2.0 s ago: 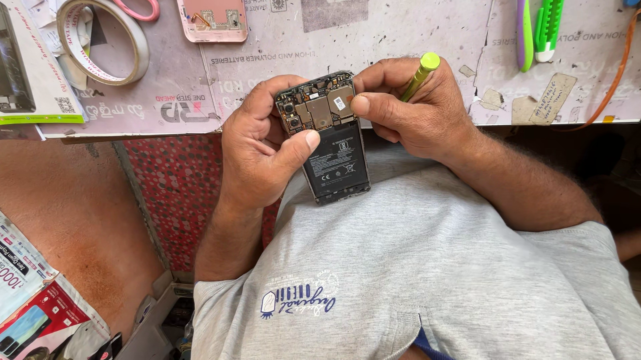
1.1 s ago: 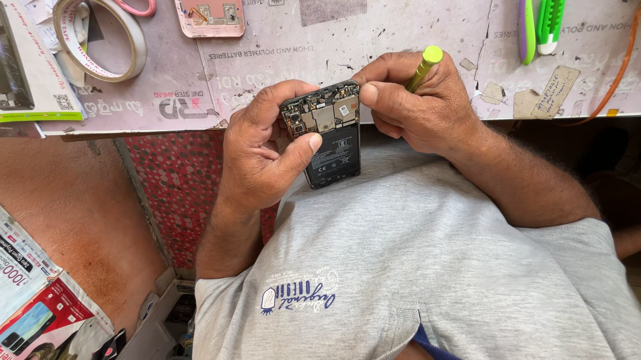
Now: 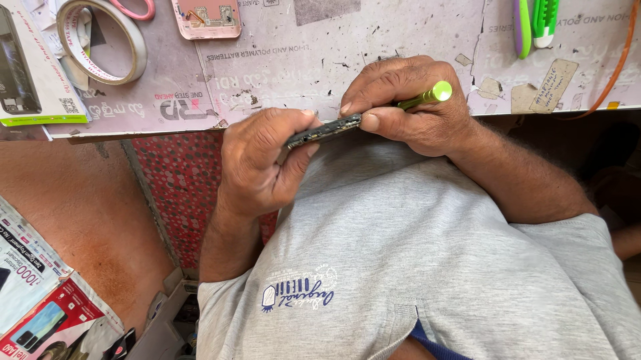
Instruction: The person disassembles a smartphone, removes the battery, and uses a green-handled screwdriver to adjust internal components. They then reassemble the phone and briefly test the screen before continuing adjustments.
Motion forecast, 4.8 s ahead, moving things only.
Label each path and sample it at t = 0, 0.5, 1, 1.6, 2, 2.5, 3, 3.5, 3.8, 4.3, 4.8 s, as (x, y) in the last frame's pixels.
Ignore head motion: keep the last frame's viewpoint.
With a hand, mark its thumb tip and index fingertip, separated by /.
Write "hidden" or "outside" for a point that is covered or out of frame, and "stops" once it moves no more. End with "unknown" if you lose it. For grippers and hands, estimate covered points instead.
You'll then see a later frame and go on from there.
opened black smartphone: (325, 132) (324, 129) (341, 136) (342, 135) (337, 134) (341, 124) (355, 75) (350, 62) (352, 57) (362, 65) (369, 57)
green-handled screwdriver: (415, 101) (412, 97) (414, 79) (417, 73) (426, 81) (436, 75) (561, 41) outside outside outside (572, 20)
left hand: (322, 140)/(308, 119) (321, 138)/(301, 107) (305, 132)/(318, 108) (305, 125)/(319, 103) (308, 115)/(311, 91) (313, 99)/(318, 79) (338, 31)/(341, 23) (342, 19)/outside (340, 25)/outside (365, 66)/(374, 25) (354, 104)/outside
right hand: (362, 123)/(352, 113) (359, 113)/(350, 105) (365, 97)/(349, 88) (365, 90)/(348, 84) (377, 93)/(350, 88) (393, 79)/(371, 72) (533, 62)/(502, 23) (471, 20)/outside (486, 10)/outside (531, 23)/outside (524, 42)/outside

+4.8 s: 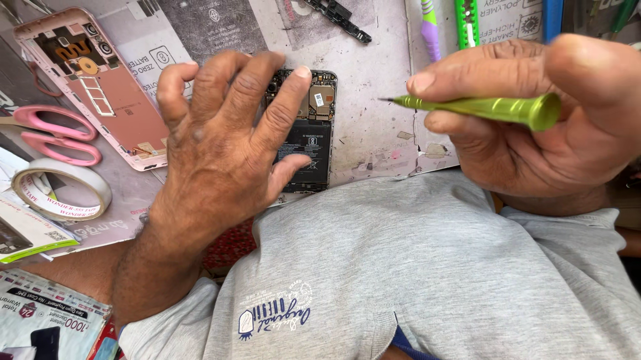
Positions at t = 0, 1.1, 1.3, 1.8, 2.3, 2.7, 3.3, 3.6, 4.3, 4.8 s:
opened black smartphone: (307, 130) (265, 210) (270, 223) (269, 203) (274, 203) (281, 206) (280, 214) (280, 214) (295, 214) (299, 221)
green-handled screwdriver: (476, 107) (343, 201) (351, 212) (365, 213) (366, 212) (366, 219) (364, 220) (365, 217) (371, 204) (367, 203)
left hand: (307, 167)/(301, 78) (269, 233)/(259, 198) (275, 249)/(267, 215) (292, 253)/(276, 240) (296, 253)/(285, 242) (290, 263)/(277, 244) (288, 263)/(274, 244) (287, 255)/(271, 240) (298, 224)/(279, 226) (288, 222)/(282, 232)
right hand: (441, 119)/(458, 60) (297, 216)/(303, 198) (301, 225)/(301, 209) (301, 193)/(297, 196) (301, 201)/(300, 199) (300, 209)/(299, 207) (300, 210)/(299, 210) (301, 208)/(302, 210) (302, 215)/(324, 208) (308, 223)/(326, 209)

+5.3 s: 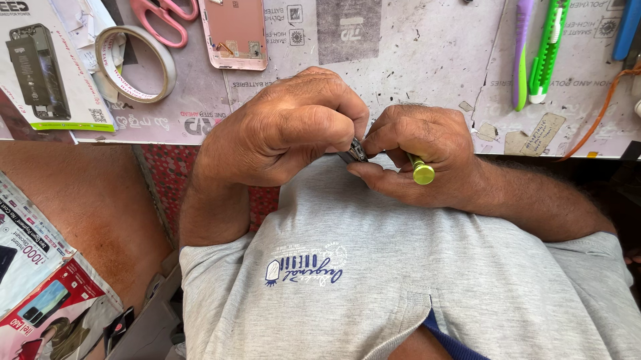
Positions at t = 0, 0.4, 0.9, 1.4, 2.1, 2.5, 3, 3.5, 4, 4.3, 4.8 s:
opened black smartphone: (354, 151) (353, 153) (351, 153) (350, 155) (343, 154) stops
green-handled screwdriver: (417, 163) (417, 165) (415, 160) (416, 150) (489, 167) (441, 177) (434, 175) (429, 175) (429, 186) (424, 192) (423, 197)
left hand: (341, 149)/(344, 147) (336, 154)/(343, 148) (338, 150)/(341, 147) (342, 146)/(343, 144) (328, 134)/(335, 142) (326, 131)/(332, 140) (333, 133)/(336, 141) stops
right hand: (351, 171)/(371, 156) (351, 173)/(373, 157) (352, 170)/(369, 154) (354, 169)/(375, 149) (487, 172)/(430, 143) (413, 187)/(425, 158) (393, 177)/(408, 148) (386, 173)/(401, 149) (392, 174)/(405, 157) (382, 183)/(397, 165) (390, 188)/(402, 171)

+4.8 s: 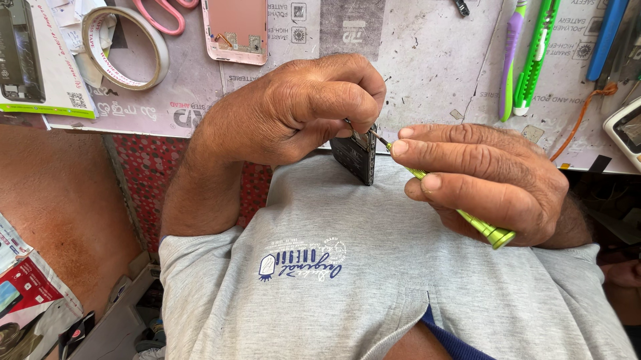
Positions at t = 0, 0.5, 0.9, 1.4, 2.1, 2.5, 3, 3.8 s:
opened black smartphone: (357, 150) (355, 150) (350, 150) (350, 149) (360, 134) (367, 132) stops
green-handled screwdriver: (447, 196) (502, 186) (430, 188) (431, 189) (463, 165) (467, 174) (459, 184) (457, 183)
left hand: (346, 128)/(355, 132) (339, 130)/(352, 129) (338, 131)/(356, 126) (340, 129)/(359, 127) (324, 140)/(377, 93) (373, 150)/(377, 111) (385, 148)/(377, 121) (388, 141)/(378, 118)
right hand: (408, 186)/(430, 169) (450, 175)/(476, 155) (369, 150)/(379, 137) (366, 151)/(377, 134) (394, 135)/(413, 122) (394, 140)/(412, 127) (389, 151)/(404, 137) (390, 145)/(405, 131)

